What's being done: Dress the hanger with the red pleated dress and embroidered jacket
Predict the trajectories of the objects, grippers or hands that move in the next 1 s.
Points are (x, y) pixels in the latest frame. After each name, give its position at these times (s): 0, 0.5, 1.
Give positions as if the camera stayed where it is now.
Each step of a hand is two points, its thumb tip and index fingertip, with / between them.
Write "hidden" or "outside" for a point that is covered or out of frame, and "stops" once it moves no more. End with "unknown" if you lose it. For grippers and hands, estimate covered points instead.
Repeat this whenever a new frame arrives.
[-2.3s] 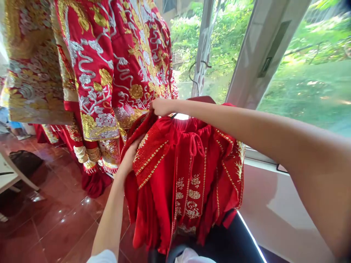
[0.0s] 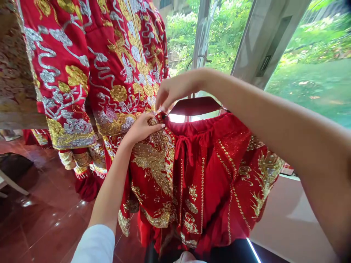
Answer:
red pleated dress: (211, 179) (219, 184) (221, 185)
left hand: (165, 125)/(161, 126) (169, 121)/(161, 122) (173, 120)/(167, 119)
right hand: (162, 107)/(159, 109) (195, 122)/(192, 126) (185, 118)/(187, 123)

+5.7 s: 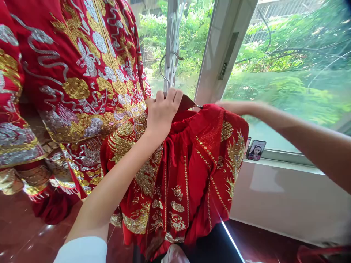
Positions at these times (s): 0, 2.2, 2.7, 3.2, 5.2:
red pleated dress: (189, 179) (176, 195) (134, 244) stops
red jacket with gold phoenix embroidery: (137, 172) (174, 168) (175, 173) (175, 170) (171, 152)
dark red hanger: (184, 103) (172, 105) stops
left hand: (175, 112)/(180, 92) (201, 141)/(207, 131) (169, 128)/(172, 133) (147, 80)/(127, 100) (164, 197)/(168, 198)
right hand: (214, 105)/(205, 105) (213, 200)/(201, 182) (222, 116)/(215, 110) (194, 88)/(213, 98) (158, 185)/(153, 188)

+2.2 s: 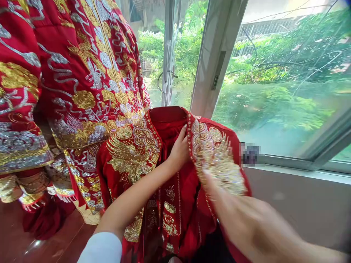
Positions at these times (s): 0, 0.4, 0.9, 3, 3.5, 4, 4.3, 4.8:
red pleated dress: (175, 201) (131, 252) stops
red jacket with gold phoenix embroidery: (173, 172) (174, 175) (174, 173) (170, 158) (171, 156) (170, 154) (171, 152) (168, 152)
left hand: (198, 146)/(203, 137) (168, 135)/(170, 140) (149, 94)/(131, 110) (164, 203)/(168, 204) (146, 226)/(147, 229) (160, 223)/(158, 224) (144, 230)/(143, 233) (160, 245)/(157, 248)
right hand: (209, 200)/(197, 184) (214, 125)/(208, 119) (189, 101)/(206, 110) (158, 190)/(153, 192) (177, 212)/(178, 199) (166, 226)/(169, 212) (190, 245)/(195, 238) (174, 251)/(172, 246)

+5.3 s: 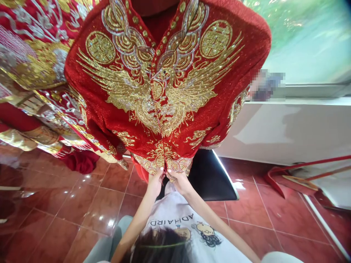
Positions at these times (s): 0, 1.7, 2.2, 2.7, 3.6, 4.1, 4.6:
red jacket with gold phoenix embroidery: (165, 91) (163, 97) (165, 95) (166, 97) (159, 111) (154, 111) (156, 109)
left hand: (163, 168)/(159, 163) (160, 170)/(156, 164) (160, 169)/(158, 166) (164, 167)/(162, 168) (162, 162)/(159, 159) (160, 161)/(156, 158) unknown
right hand: (168, 170)/(170, 165) (164, 169)/(167, 170) (162, 169)/(164, 172) (162, 167)/(164, 172) (161, 137)/(159, 136) (155, 75)/(153, 66) (231, 23)/(231, 4)

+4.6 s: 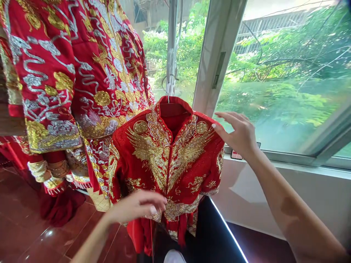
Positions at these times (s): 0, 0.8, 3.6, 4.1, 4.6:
red pleated dress: (145, 234) (145, 234) (145, 234) (170, 178) (172, 178)
red jacket with gold phoenix embroidery: (167, 161) (169, 160) (287, 218) (258, 234) (224, 252)
right hand: (211, 126)/(210, 118) (225, 127)/(221, 132) (267, 181)/(268, 183) unknown

